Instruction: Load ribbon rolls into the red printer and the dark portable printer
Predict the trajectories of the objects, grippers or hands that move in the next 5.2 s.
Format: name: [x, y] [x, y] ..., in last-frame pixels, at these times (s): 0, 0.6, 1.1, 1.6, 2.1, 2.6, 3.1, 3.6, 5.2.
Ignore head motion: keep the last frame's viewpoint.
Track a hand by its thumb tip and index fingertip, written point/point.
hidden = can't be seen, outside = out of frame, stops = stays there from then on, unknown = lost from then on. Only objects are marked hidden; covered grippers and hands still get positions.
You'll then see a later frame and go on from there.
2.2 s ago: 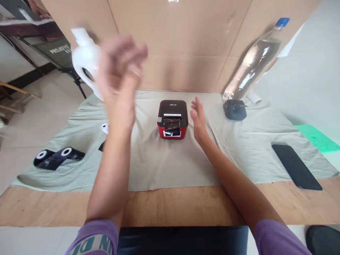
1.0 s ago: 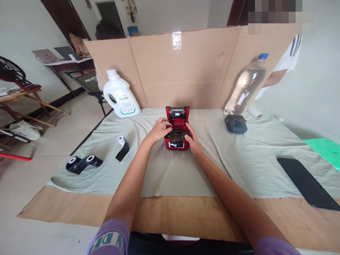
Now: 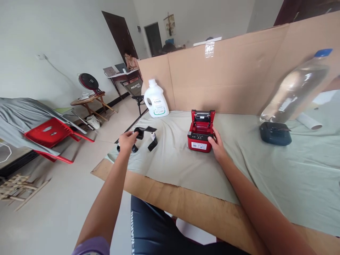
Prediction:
small black ribbon roll: [135, 133] [138, 140] [143, 145] stops
black ribbon roll with white core: [134, 148] [134, 148] [134, 148] [134, 148] [130, 148] [127, 150] [129, 150] [165, 134] [196, 134]
left hand: [139, 133]/[139, 135] [140, 140]/[136, 140] [126, 142]/[123, 142] [126, 149]/[131, 142] [128, 151]/[134, 142] [122, 153]/[122, 144] [128, 155]/[126, 151] [172, 139]/[166, 138] [187, 141]/[188, 147]
right hand: [208, 137]/[212, 127] [208, 137]/[212, 127] [208, 137]/[212, 127] [208, 137]/[212, 127] [208, 136]/[212, 126] [208, 137]/[212, 127] [208, 136]/[211, 126] [200, 134]/[196, 132] [203, 127]/[198, 128]

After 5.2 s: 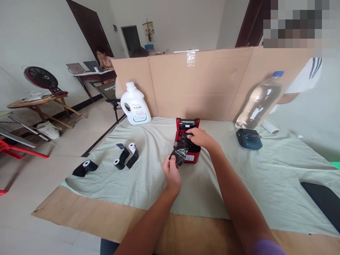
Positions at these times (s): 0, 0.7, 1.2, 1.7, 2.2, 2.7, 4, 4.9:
black ribbon roll with white core: [184, 145] [186, 145] [187, 147] [186, 153] [186, 150] [188, 151] [190, 150] [189, 149]
left hand: [174, 154]/[175, 160] [187, 155]/[183, 167] [186, 157]/[181, 168] [186, 159]/[180, 170] [185, 153]/[181, 165] [182, 151]/[176, 164] [185, 156]/[188, 152] [180, 154]/[184, 153]
right hand: [189, 136]/[184, 137] [187, 139]/[182, 139] [199, 119]/[199, 120] [197, 140]/[198, 129] [198, 132]/[195, 130] [198, 132]/[195, 130] [198, 139]/[197, 130] [198, 139]/[197, 132]

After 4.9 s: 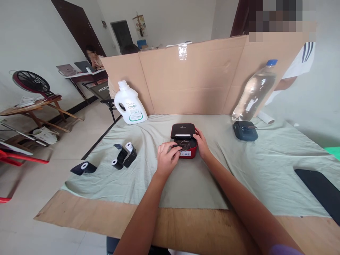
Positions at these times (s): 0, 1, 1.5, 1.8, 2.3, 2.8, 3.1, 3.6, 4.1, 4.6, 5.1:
red printer with black lid: [184, 140] [184, 140] [164, 132] [137, 124] [131, 127] stops
dark portable printer: [245, 130] [245, 130] [245, 130] [245, 130] [245, 130] [245, 130] [244, 129] [193, 139] [188, 143] stops
left hand: [177, 150]/[181, 149] [181, 150]/[174, 136] [158, 143]/[157, 134] [130, 130]/[129, 124] [120, 135]/[124, 127] [205, 188]/[210, 173] [206, 199]/[212, 182] [205, 197]/[209, 183] [205, 196]/[209, 185] [181, 141]/[179, 139] [183, 139]/[181, 139]
right hand: [193, 135]/[192, 127] [196, 139]/[194, 132] [162, 143]/[167, 125] [135, 130]/[142, 115] [146, 139]/[147, 125] [242, 144]/[253, 137] [236, 132]/[256, 129] [188, 144]/[202, 140] [183, 150]/[198, 138] stops

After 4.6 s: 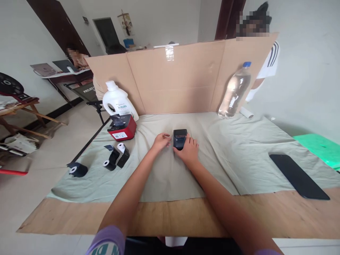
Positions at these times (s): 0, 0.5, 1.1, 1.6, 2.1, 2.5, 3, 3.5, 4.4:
left hand: [172, 139]/[171, 137] [174, 137]/[173, 137] [174, 138]/[170, 140] [174, 139]/[170, 140] [174, 139]/[173, 136] [174, 136]/[174, 134] [173, 132]/[172, 122] [174, 135]/[176, 129] [175, 126]/[173, 130]

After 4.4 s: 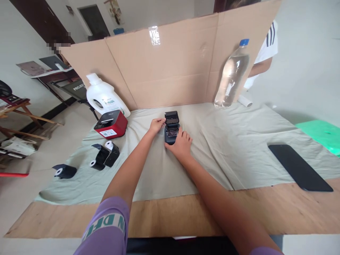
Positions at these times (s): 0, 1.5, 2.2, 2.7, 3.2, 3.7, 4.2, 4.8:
dark portable printer: [172, 130] [172, 129] [171, 130] [170, 129] [170, 134] [159, 128] stops
black ribbon roll with long white core: [112, 150] [112, 150] [111, 150] [112, 141] [157, 120] [168, 125] [172, 124] [172, 128]
thin, nearly empty black ribbon roll: [172, 132] [172, 123] [125, 155] stops
left hand: [167, 119]/[165, 124] [172, 122]/[172, 119] [117, 155]/[109, 145] [109, 142]/[116, 136] [144, 123]/[149, 114] [160, 128]/[166, 116] [171, 136]/[174, 129] [171, 137]/[175, 133]
right hand: [167, 142]/[180, 128] [167, 142]/[181, 128] [167, 142]/[180, 128] [167, 142]/[181, 128] [176, 131]/[180, 125] [165, 111]/[159, 113] [174, 123]/[172, 117] [173, 126]/[169, 123]

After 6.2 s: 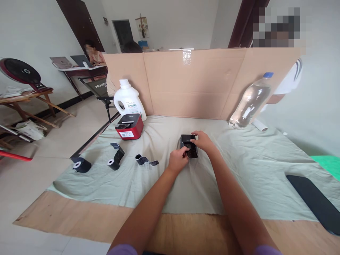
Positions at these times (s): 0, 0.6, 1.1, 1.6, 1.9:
left hand: [185, 155]/[189, 152] [184, 150]/[185, 143] [182, 147]/[184, 142] stops

